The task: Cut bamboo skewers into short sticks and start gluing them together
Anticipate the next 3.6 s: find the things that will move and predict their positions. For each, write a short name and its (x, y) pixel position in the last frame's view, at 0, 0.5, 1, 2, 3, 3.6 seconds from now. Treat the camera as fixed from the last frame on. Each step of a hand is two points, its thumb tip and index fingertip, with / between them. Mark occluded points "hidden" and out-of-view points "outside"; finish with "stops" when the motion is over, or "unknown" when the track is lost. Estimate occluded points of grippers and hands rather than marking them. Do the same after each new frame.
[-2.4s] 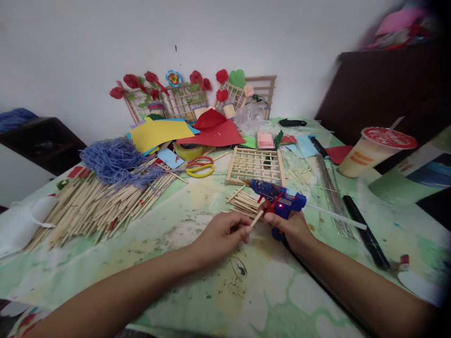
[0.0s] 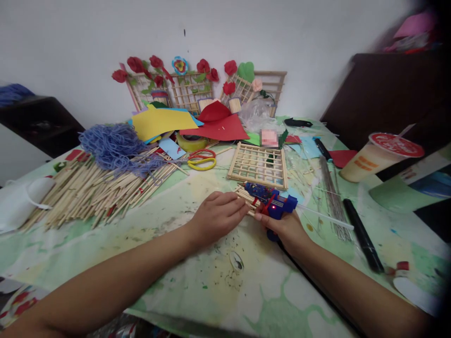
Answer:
blue hot glue gun: (273, 202) (282, 201) (276, 208) (269, 213) stops
short bamboo stick: (247, 205) (231, 192) (229, 193) (224, 191) (229, 204) (230, 206)
left hand: (240, 215)/(252, 211) (236, 193)/(237, 190) (234, 193)/(231, 183) (227, 187)/(224, 181) (228, 187)/(230, 196) (229, 188)/(231, 196)
right hand: (255, 214)/(260, 214) (277, 206)/(267, 209) (270, 216)/(260, 218) (262, 224)/(258, 227) (260, 225)/(256, 225) (260, 224)/(260, 228)

